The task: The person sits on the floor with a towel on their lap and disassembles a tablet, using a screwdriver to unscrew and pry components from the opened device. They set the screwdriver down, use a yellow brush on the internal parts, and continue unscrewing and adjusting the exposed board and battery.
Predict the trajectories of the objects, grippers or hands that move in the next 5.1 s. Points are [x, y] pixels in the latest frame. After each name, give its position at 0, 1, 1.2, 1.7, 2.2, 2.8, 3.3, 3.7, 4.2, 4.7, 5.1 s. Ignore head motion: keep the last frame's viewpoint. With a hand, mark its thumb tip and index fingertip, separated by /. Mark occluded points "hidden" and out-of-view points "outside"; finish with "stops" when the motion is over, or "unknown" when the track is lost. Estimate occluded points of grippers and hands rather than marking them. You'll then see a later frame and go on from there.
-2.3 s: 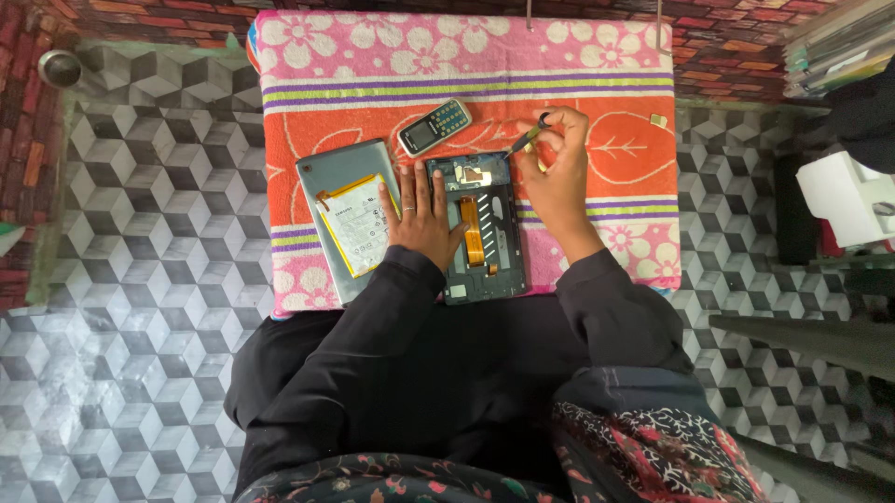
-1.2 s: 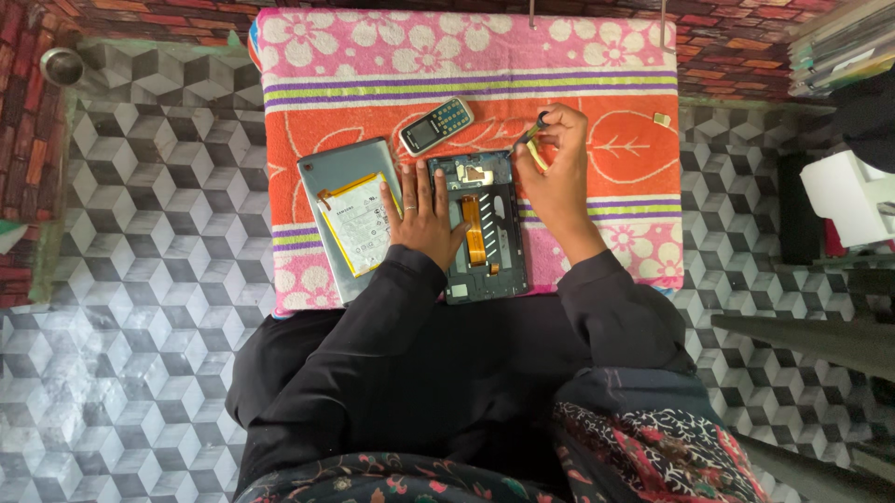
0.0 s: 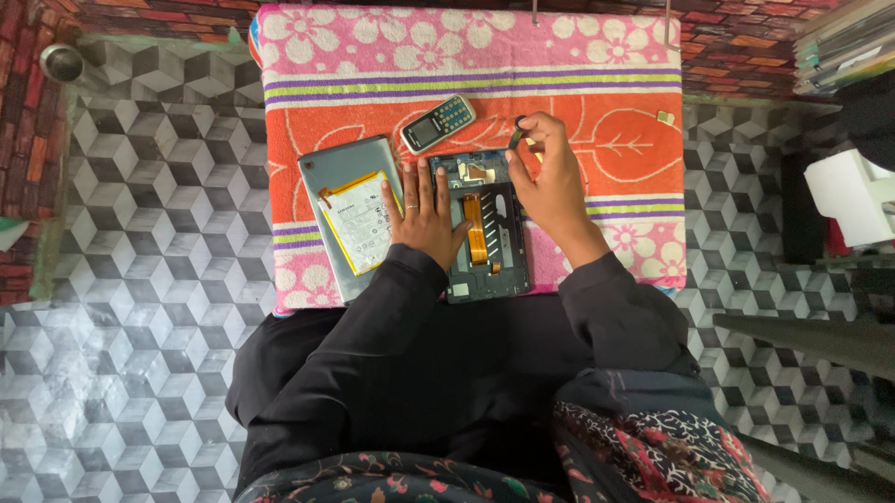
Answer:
small black and yellow screwdriver: [517, 136] [520, 141] [533, 134] [564, 118] [523, 133] [515, 160] [517, 161] [516, 160] [515, 153] [534, 147] [518, 155]
opened tablet body with orange ribbon cable: [480, 226] [480, 226] [480, 226] [480, 226] [478, 224] [473, 249] stops
left hand: [471, 222]/[438, 168] [470, 222]/[436, 167] [471, 221]/[437, 167] [470, 223]/[437, 167] [470, 222]/[438, 166] [465, 250]/[438, 194] stops
right hand: [509, 153]/[527, 122] [510, 147]/[528, 127] [521, 140]/[550, 120] [552, 127]/[544, 108] [518, 156]/[516, 152] [512, 187]/[518, 181] [511, 188]/[521, 178] [507, 190]/[520, 177] [512, 185]/[520, 180] [520, 174]/[523, 173] [506, 184]/[514, 178]

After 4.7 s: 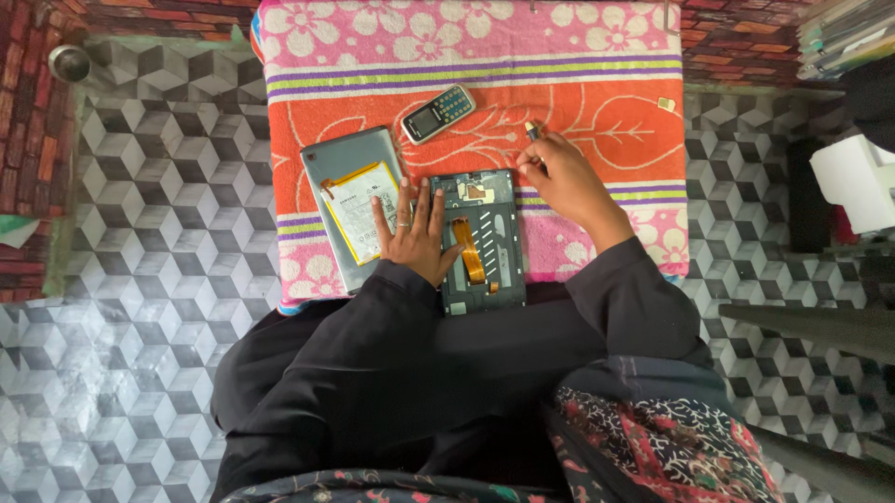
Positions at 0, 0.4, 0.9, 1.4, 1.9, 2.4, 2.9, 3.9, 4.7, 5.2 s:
small black and yellow screwdriver: [536, 138] [520, 147] [520, 143] [532, 138] [531, 137] [525, 142] [524, 140] [523, 145] [527, 140] [522, 137]
right hand: [521, 165]/[525, 165] [508, 176]/[516, 170] [508, 172]/[518, 165] [525, 148]/[543, 88] [522, 148]/[537, 95] [514, 153]/[523, 107] [509, 156]/[537, 115] [516, 151]/[534, 121] [509, 147]/[537, 118] [516, 149]/[532, 111]

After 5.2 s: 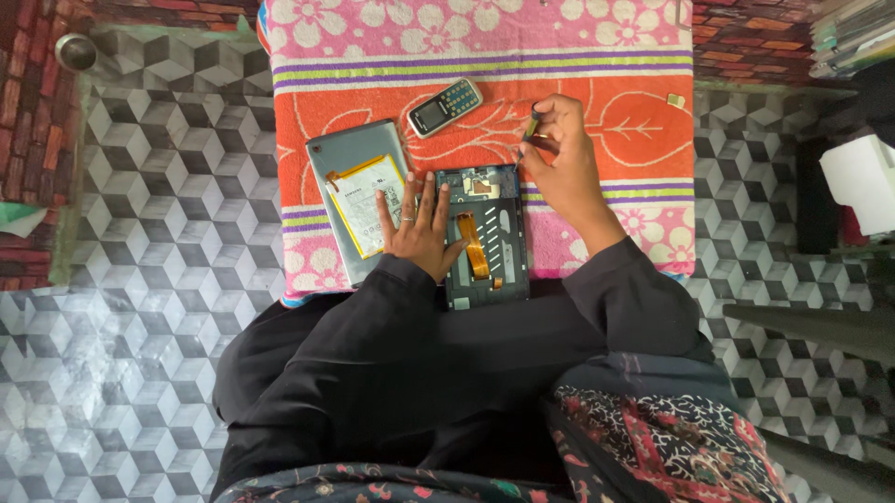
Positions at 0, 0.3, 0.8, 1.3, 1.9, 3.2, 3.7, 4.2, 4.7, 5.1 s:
right hand: [522, 145]/[539, 106] [529, 141]/[551, 101] [535, 138]/[560, 95] [536, 136]/[564, 93] [538, 135]/[565, 92] [514, 168]/[525, 162] [519, 176]/[526, 167] [512, 172]/[523, 164] [525, 169]/[520, 162] [518, 167]/[528, 159]

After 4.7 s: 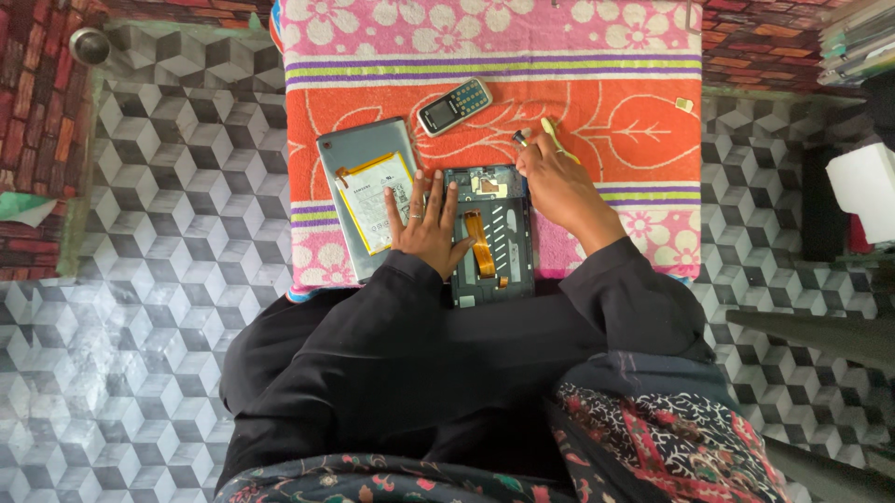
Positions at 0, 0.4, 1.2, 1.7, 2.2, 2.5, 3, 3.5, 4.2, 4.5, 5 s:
small black and yellow screwdriver: [520, 140] [534, 137] [524, 141] [526, 143] [544, 137] [531, 147] [534, 143] [529, 145] [516, 203] [530, 176] [515, 170]
left hand: [474, 239]/[452, 182] [475, 239]/[451, 182] [474, 238]/[452, 181] [473, 239]/[451, 182] [474, 238]/[449, 181] [471, 238]/[447, 181] [474, 239]/[434, 181] [475, 241]/[438, 184] [462, 209]/[456, 190] stops
right hand: [531, 170]/[527, 163] [524, 168]/[534, 160] [524, 173]/[531, 163] [522, 172]/[529, 165] [541, 165]/[543, 161] [528, 176]/[533, 170] [534, 171]/[536, 164] [519, 177]/[524, 166] [506, 220]/[508, 203] [529, 202]/[513, 172] [506, 183]/[528, 137]

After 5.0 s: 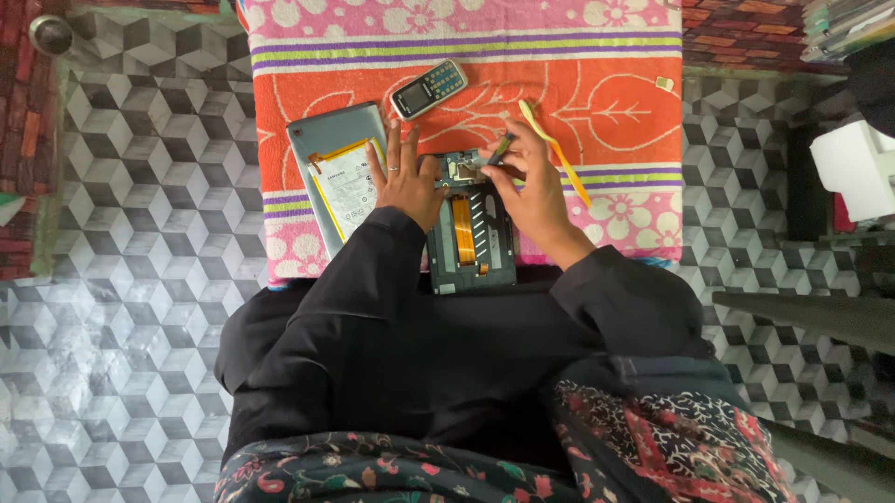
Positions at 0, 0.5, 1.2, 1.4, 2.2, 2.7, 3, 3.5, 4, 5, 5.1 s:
small black and yellow screwdriver: [496, 155] [483, 155] [483, 156] [484, 158] [483, 160] [480, 157] [484, 156] [445, 156] hidden hidden hidden
left hand: [446, 191]/[435, 174] [447, 194]/[435, 175] [446, 194]/[435, 176] [447, 194]/[435, 176] [447, 193]/[435, 175] [469, 172]/[480, 135] [479, 162]/[485, 124] [464, 146]/[454, 136] [476, 143]/[474, 135] [474, 142]/[471, 123] [476, 140]/[469, 128]
right hand: [487, 169]/[508, 121] [473, 171]/[486, 130] [473, 170]/[487, 132] [471, 169]/[489, 135] [471, 173]/[489, 138] [487, 171]/[488, 141] [482, 172]/[489, 133] [592, 180]/[614, 140] [579, 190]/[600, 149] [580, 174]/[600, 145] [580, 175]/[600, 146]

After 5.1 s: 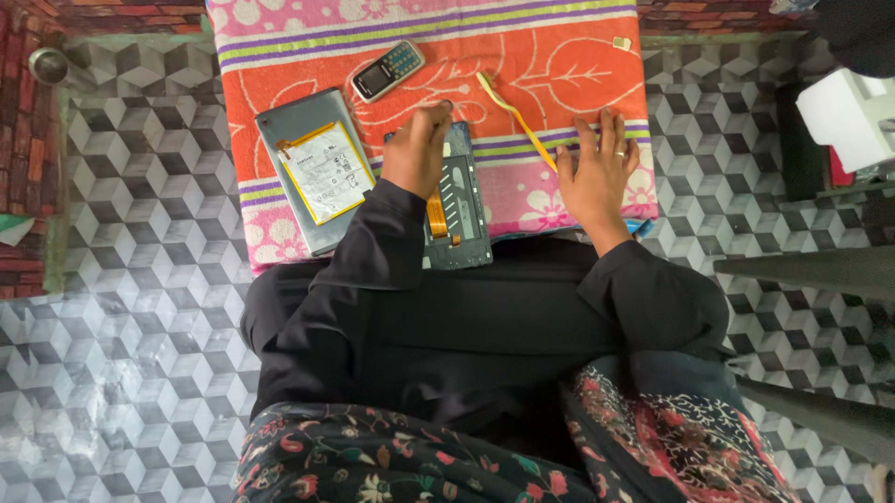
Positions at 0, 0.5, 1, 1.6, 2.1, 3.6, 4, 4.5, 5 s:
small black and yellow screwdriver: hidden hidden hidden hidden hidden hidden [481, 179] [460, 189] [455, 186]
left hand: [449, 123]/[440, 111] [444, 131]/[440, 103] [452, 138]/[434, 108] [454, 135]/[438, 101] [449, 130]/[432, 92] [448, 143]/[459, 99] [460, 179]/[464, 129] [450, 183]/[429, 129] [451, 187]/[430, 132]
right hand: [561, 151]/[578, 121] [558, 148]/[576, 116] [557, 148]/[576, 117] [557, 148]/[576, 118] [557, 147]/[575, 117] [558, 140]/[576, 111] [480, 189]/[485, 146] [477, 212]/[465, 182] [468, 210]/[457, 179]

